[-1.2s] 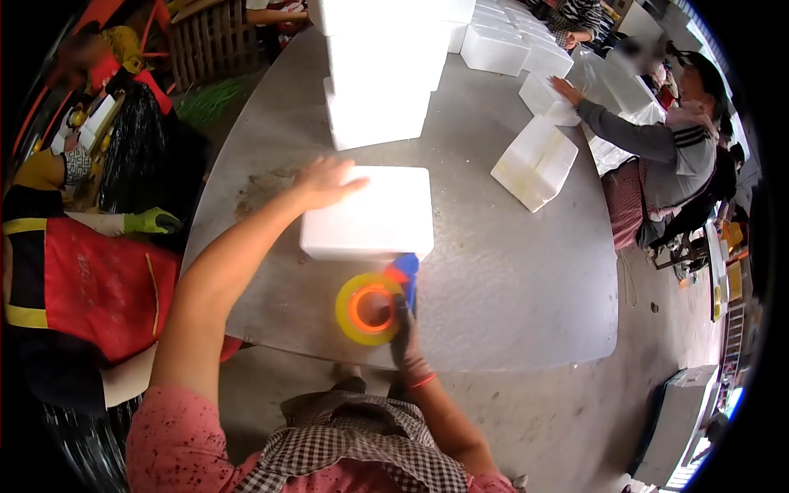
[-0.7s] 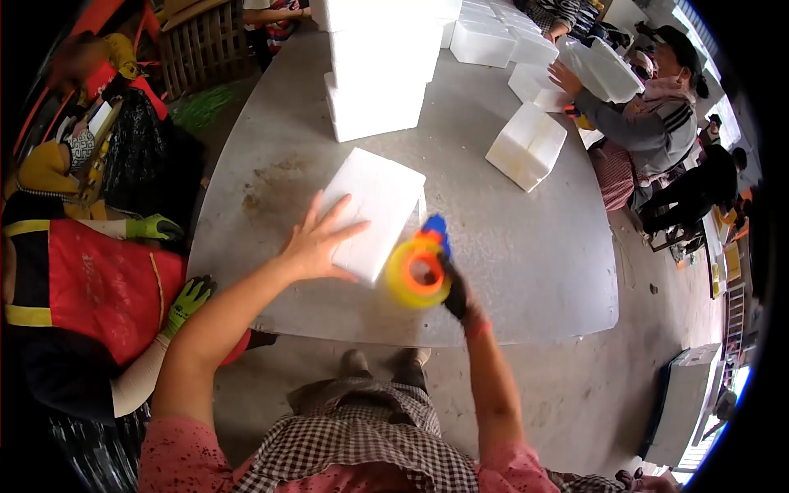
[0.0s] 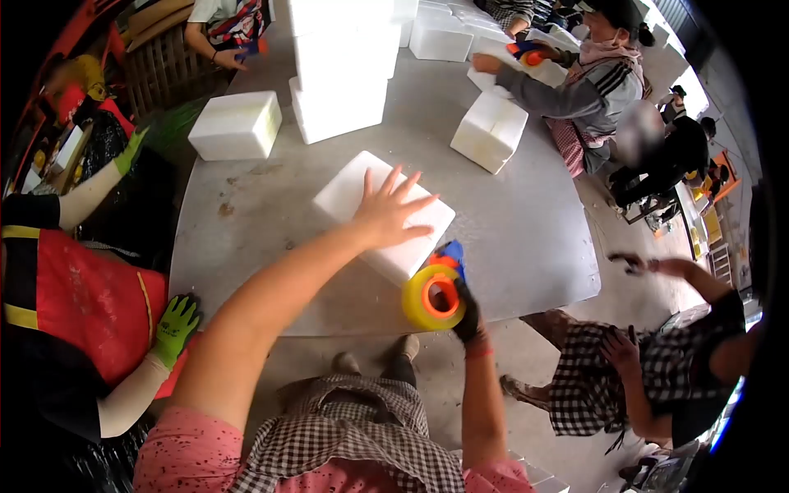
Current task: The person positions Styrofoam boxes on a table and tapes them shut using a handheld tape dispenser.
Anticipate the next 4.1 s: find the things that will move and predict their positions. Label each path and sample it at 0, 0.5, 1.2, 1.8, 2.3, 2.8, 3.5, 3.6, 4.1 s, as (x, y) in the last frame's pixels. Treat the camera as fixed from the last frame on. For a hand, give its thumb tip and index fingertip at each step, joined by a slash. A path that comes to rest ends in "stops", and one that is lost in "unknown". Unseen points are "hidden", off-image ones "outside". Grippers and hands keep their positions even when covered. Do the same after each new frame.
white Styrofoam box: (383, 217) (382, 214) (372, 225) (364, 232) (372, 225) (372, 225) (381, 250) (381, 247) (361, 193)
blue and orange tape dispenser with yellow tape roll: (438, 288) (368, 319) (522, 251) (466, 249) (464, 201) (445, 189) (468, 228) (466, 226) (453, 207)
left hand: (426, 234)/(428, 198) (428, 236)/(431, 200) (423, 277)/(438, 245) (310, 207)/(304, 209) (367, 197)/(381, 214) (363, 179)/(418, 191) (314, 251)/(319, 253) (324, 246)/(330, 245) (291, 197)/(288, 200)
right hand: (461, 283)/(445, 276) (379, 311)/(381, 286) (545, 258)/(525, 215) (490, 244)/(473, 245) (493, 229)/(495, 164) (469, 221)/(469, 153) (493, 239)/(489, 219) (485, 240)/(481, 220) (459, 193)/(440, 185)

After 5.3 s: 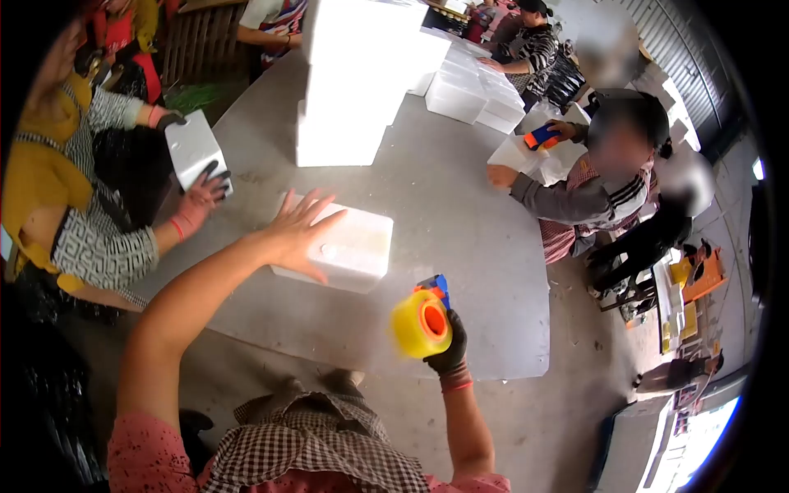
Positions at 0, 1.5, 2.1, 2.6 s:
blue and orange tape dispenser with yellow tape roll: (424, 318) (368, 298) (268, 318) (313, 366)
left hand: (320, 278)/(340, 208) (326, 286)/(345, 246) unknown
right hand: (457, 310)/(430, 300) (389, 298)/(375, 289) (281, 313)/(290, 293) (318, 351)/(311, 325)

